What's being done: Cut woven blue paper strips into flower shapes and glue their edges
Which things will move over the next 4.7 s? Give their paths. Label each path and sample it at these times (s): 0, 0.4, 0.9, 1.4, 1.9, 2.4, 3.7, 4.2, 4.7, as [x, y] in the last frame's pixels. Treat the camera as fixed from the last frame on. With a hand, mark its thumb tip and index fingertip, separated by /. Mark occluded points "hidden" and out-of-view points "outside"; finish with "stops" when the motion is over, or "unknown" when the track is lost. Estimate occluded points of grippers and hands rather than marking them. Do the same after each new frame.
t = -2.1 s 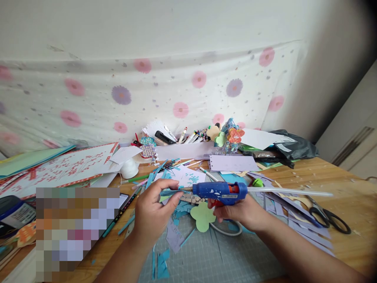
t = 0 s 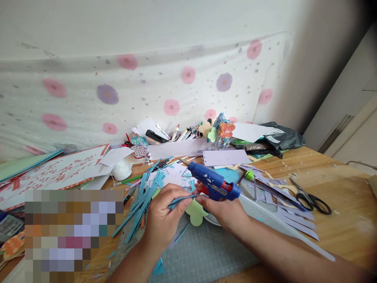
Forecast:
blue hot glue gun: [214, 182] [219, 182] [220, 178] [223, 168] [216, 170] [217, 169] [211, 175] [210, 174] [214, 172]
woven blue paper flower: [181, 200] [184, 197] [189, 190] [179, 185] [192, 186] [195, 185] [194, 199] stops
left hand: [188, 198]/[191, 197] [180, 197]/[185, 196] [182, 195]/[182, 194] [174, 183]/[169, 194] [191, 195]/[190, 199] [184, 189]/[184, 196] [185, 189]/[185, 199] [184, 190]/[187, 201] [179, 189]/[179, 197]
right hand: [196, 196]/[200, 188] [200, 193]/[201, 191] [202, 189]/[205, 180] [208, 179]/[209, 174] [202, 182]/[205, 177] [204, 181]/[205, 174] [198, 191]/[201, 181] [199, 190]/[201, 182] [202, 187]/[203, 180]

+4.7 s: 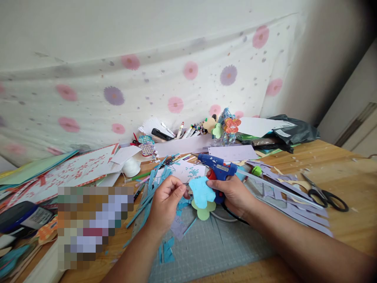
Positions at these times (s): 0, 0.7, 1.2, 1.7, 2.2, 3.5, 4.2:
blue hot glue gun: [220, 168] [221, 166] [223, 166] [225, 167] [226, 167] [227, 164] [238, 156]
woven blue paper flower: [201, 192] [203, 188] [181, 175] [182, 177] [191, 183] [197, 187] [182, 177]
left hand: [185, 185]/[185, 192] [187, 191]/[194, 179] [179, 179]/[178, 177] [181, 180]/[183, 181] [188, 185]/[190, 190] [193, 188]/[194, 197] [183, 179]/[182, 182]
right hand: [207, 183]/[209, 176] [209, 180]/[211, 174] [211, 179]/[212, 176] [211, 179]/[211, 173] [211, 177]/[213, 171] [210, 178]/[215, 172] [221, 166]/[225, 162]

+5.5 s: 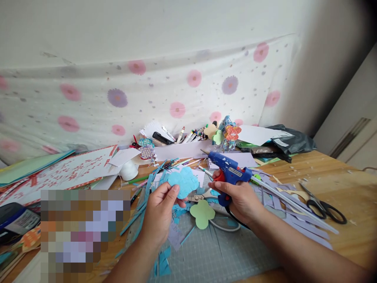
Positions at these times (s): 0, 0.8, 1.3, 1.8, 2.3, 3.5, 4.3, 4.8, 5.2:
blue hot glue gun: [231, 169] [226, 172] [227, 171] [227, 170] [225, 171] [231, 173] [219, 204] stops
woven blue paper flower: [183, 182] [197, 190] [199, 191] [198, 190] [197, 190] [178, 183] [152, 179] [157, 182] [155, 184]
left hand: [179, 185]/[180, 196] [186, 190]/[188, 197] [188, 191]/[189, 199] [187, 191]/[188, 199] [194, 194]/[195, 191] [187, 190]/[184, 200] [163, 184]/[164, 186] [169, 186]/[170, 186] [167, 187]/[168, 188]
right hand: [215, 182]/[218, 176] [210, 187]/[214, 178] [211, 184]/[215, 177] [211, 182]/[215, 175] [210, 185]/[214, 178] [214, 184]/[216, 178] [207, 215]/[207, 215] [206, 213]/[208, 212] [205, 213]/[211, 215]

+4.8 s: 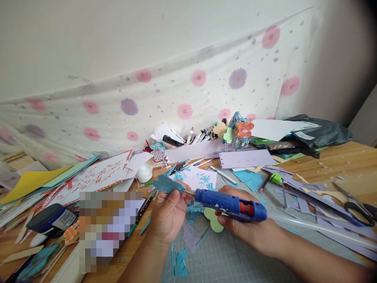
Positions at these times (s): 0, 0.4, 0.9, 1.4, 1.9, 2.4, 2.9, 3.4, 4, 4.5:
blue hot glue gun: [231, 205] [231, 205] [231, 203] [230, 203] [226, 204] [231, 180] [226, 182] [236, 175] [230, 178] [231, 177]
woven blue paper flower: [168, 186] [166, 187] [165, 189] [165, 187] [169, 184] [188, 184] [202, 191] [199, 188] stops
left hand: [180, 189]/[181, 189] [178, 190]/[179, 190] [178, 191]/[180, 191] [178, 189]/[180, 187] [182, 185]/[178, 180] [198, 189]/[195, 185] [212, 197]/[210, 195] [208, 193]/[206, 190] [207, 194]/[205, 188] [207, 195]/[206, 187]
right hand: [219, 216]/[222, 215] [218, 216]/[225, 218] [220, 215]/[231, 217] [219, 212]/[233, 217] [223, 211]/[226, 212] [217, 192]/[221, 185] [216, 197]/[222, 191] [220, 187]/[223, 186] [216, 193]/[219, 186] [216, 193]/[219, 186]

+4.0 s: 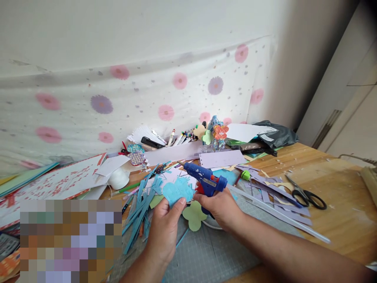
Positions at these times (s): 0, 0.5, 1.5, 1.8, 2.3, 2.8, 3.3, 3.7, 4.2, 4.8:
blue hot glue gun: [206, 178] [207, 177] [211, 174] [216, 169] [214, 170] stops
woven blue paper flower: [178, 191] [177, 191] [184, 194] [181, 194] [174, 190] [190, 198] [190, 203] [187, 201] [187, 201] [191, 197]
left hand: [184, 196]/[183, 190] [184, 196]/[184, 189] [192, 200]/[193, 191] [189, 199]/[189, 194] [179, 194]/[179, 199] [192, 202]/[192, 210] [181, 195]/[179, 206] [177, 194]/[175, 204] [177, 194]/[176, 203] [182, 196]/[181, 208]
right hand: [193, 194]/[196, 187] [193, 194]/[197, 187] [197, 191]/[201, 183] [201, 184]/[206, 179] [202, 186]/[204, 180] [198, 186]/[201, 180] [198, 187]/[200, 182] [200, 184]/[204, 178] stops

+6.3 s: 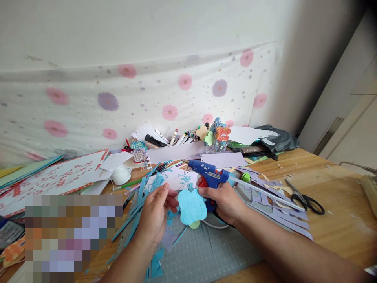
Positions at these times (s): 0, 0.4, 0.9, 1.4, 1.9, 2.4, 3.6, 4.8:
blue hot glue gun: [210, 175] [214, 170] [212, 168] [208, 164] [245, 136] hidden [313, 169] [313, 169]
woven blue paper flower: [192, 207] [186, 193] [177, 187] [175, 186] [166, 181] [170, 180] [197, 191] [170, 185]
left hand: [169, 184]/[175, 194] [185, 195]/[186, 200] [174, 186]/[170, 194] [173, 184]/[170, 194] [165, 181]/[160, 189] [170, 184]/[165, 190] [186, 193]/[189, 198] [173, 185]/[171, 183]
right hand: [198, 190]/[200, 183] [205, 183]/[207, 179] [209, 193]/[210, 183] [207, 184]/[206, 170] [241, 147]/[241, 142] unknown

